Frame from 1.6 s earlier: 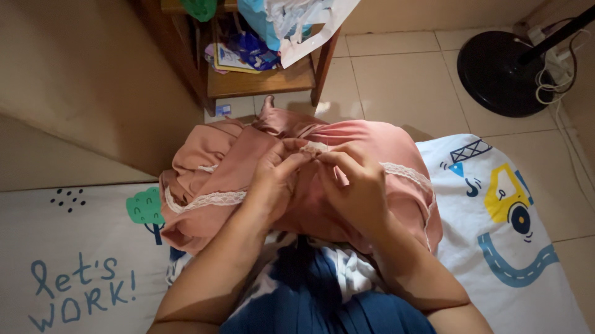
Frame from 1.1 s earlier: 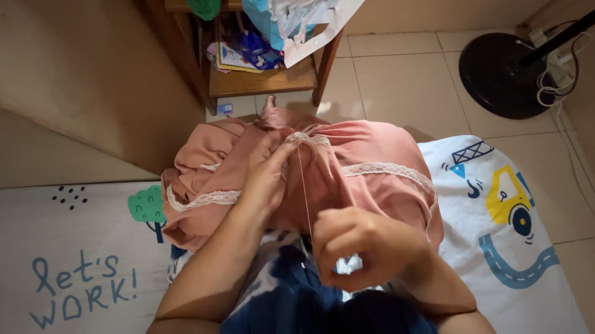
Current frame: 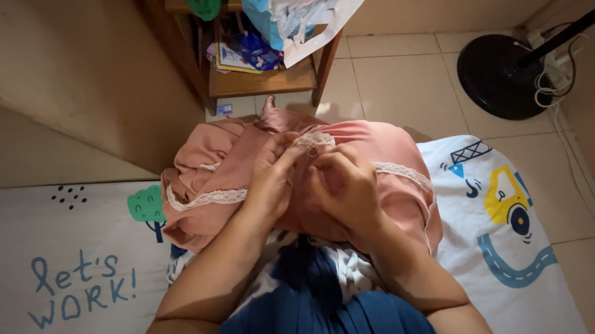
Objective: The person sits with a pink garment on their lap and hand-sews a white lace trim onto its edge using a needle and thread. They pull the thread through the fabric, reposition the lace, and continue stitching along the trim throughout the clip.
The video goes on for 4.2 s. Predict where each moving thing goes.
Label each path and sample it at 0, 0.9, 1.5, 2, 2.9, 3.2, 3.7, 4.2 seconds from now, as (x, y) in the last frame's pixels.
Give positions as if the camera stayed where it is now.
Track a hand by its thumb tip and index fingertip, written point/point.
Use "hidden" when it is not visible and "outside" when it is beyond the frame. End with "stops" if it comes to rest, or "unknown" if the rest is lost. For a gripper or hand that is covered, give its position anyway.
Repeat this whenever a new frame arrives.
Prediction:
sewing needle with white thread: (311, 163) (296, 210) (296, 239) (297, 249) hidden hidden hidden hidden
left hand: (299, 146)/(298, 135) (291, 145)/(289, 134) (291, 145)/(289, 133) (291, 144)/(289, 133) (280, 149)/(276, 132) (287, 159)/(279, 134) (290, 169)/(290, 145) (270, 152)/(273, 132)
right hand: (311, 170)/(316, 162) (297, 220)/(302, 215) (300, 261)/(307, 260) (306, 281)/(310, 276) (379, 166)/(379, 167) (387, 146)/(383, 151) (387, 150)/(386, 149) (372, 167)/(372, 142)

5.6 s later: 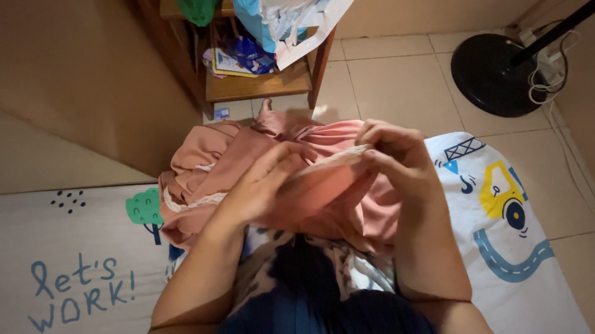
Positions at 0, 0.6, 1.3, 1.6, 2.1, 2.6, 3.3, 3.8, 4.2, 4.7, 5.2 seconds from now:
left hand: (296, 160)/(309, 155) (275, 163)/(273, 164) (270, 162)/(267, 168) (292, 190)/(300, 179) (299, 187)/(303, 177) (287, 172)/(285, 165) (338, 182)/(343, 172) (336, 200)/(329, 194) (326, 187)/(324, 190) (318, 175)/(306, 182) (313, 171)/(311, 169)
right hand: (367, 156)/(367, 155) (382, 149)/(385, 150) (369, 151)/(375, 149) (374, 153)/(384, 149) (389, 165)/(397, 157) (387, 165)/(395, 160) (358, 187)/(363, 178) (363, 184)/(366, 175) (364, 184)/(371, 175) (367, 174)/(372, 171) (357, 166)/(362, 163)

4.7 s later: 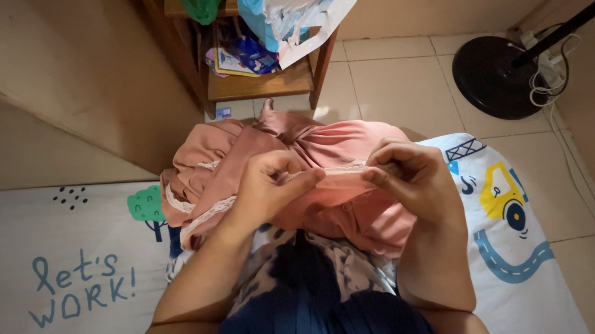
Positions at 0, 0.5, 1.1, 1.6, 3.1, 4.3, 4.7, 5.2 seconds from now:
left hand: (319, 175)/(307, 182) (314, 170)/(312, 169) (294, 170)/(300, 165) stops
right hand: (368, 174)/(372, 171) (358, 166)/(363, 163) (359, 166)/(359, 168) (357, 170)/(360, 165) (354, 171)/(356, 166) (352, 170)/(354, 165) (357, 170)/(350, 161) (344, 174)/(347, 168)

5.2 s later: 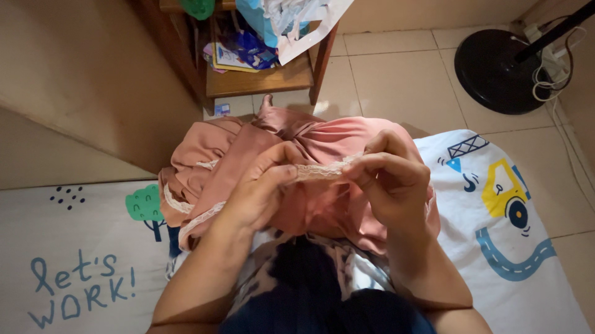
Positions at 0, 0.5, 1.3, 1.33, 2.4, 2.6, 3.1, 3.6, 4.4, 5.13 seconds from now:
sewing needle with white thread: (341, 170) (343, 168) (344, 168) (344, 167) (340, 168) (339, 170) (335, 179) (331, 188) (317, 201) (310, 196)
left hand: (293, 169)/(299, 165) (293, 169)/(296, 164) (298, 174)/(299, 172) (298, 174)/(299, 173) (302, 174)/(303, 175) (304, 175)/(303, 174) (300, 178)/(298, 177) (302, 183)/(295, 174) (316, 198)/(312, 180) (309, 155)/(308, 143)
right hand: (345, 172)/(348, 166) (346, 169)/(351, 160) (348, 170)/(351, 161) (348, 170)/(351, 161) (348, 172)/(348, 163) (343, 171)/(350, 160) (338, 186)/(345, 179) (344, 192)/(342, 180) (331, 191)/(336, 175) (321, 242)/(318, 243)

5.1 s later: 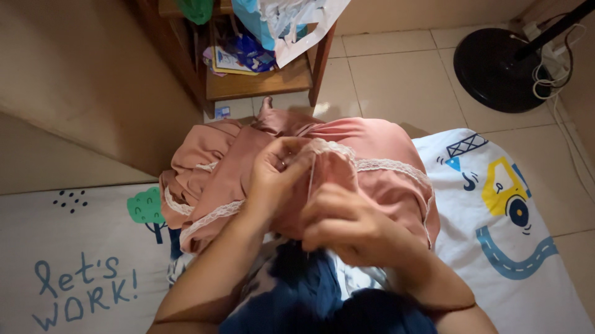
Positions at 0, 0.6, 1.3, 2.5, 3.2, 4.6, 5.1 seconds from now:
sewing needle with white thread: (310, 197) (313, 212) (303, 186) (315, 165) (309, 214) (266, 182) (265, 184)
left hand: (309, 156)/(308, 144) (293, 139)/(294, 131) (297, 145)/(297, 134) (308, 153)/(304, 138) (299, 149)/(296, 136) (306, 182)/(305, 151) (309, 191)/(309, 165)
right hand: (322, 242)/(318, 244) (342, 207)/(329, 198) (312, 204)/(310, 195) (317, 175)/(322, 171) (308, 230)/(317, 222) (384, 163)/(381, 153) (349, 193)/(330, 140)

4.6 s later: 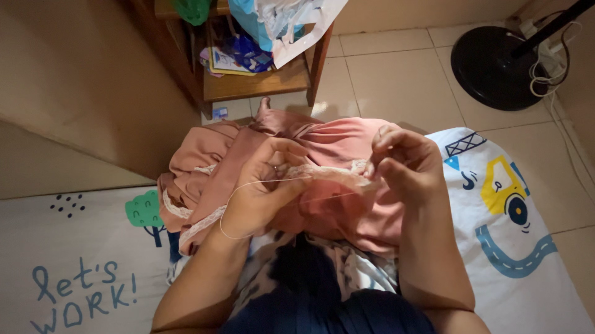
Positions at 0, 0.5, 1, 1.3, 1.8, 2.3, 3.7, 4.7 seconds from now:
pink garment with white lace trim: (297, 186) (300, 183) (299, 181) (296, 174) (294, 174) (294, 175) (292, 178) (283, 182)
sewing needle with white thread: (265, 183) (264, 185) (277, 194) (313, 191) (353, 184) hidden hidden hidden
left hand: (305, 183)/(303, 152) (308, 192)/(307, 166) (323, 197)/(320, 163) (339, 197)/(341, 170) (353, 204)/(350, 205) (355, 183)/(357, 190) (323, 168)/(318, 172) (357, 172)/(345, 189)
right hand: (383, 163)/(380, 152) (348, 193)/(328, 140) (384, 168)/(391, 133) (419, 169)/(432, 139) (441, 169)/(457, 142) (458, 161)/(475, 139) (426, 168)/(431, 164) (373, 165)/(383, 151)

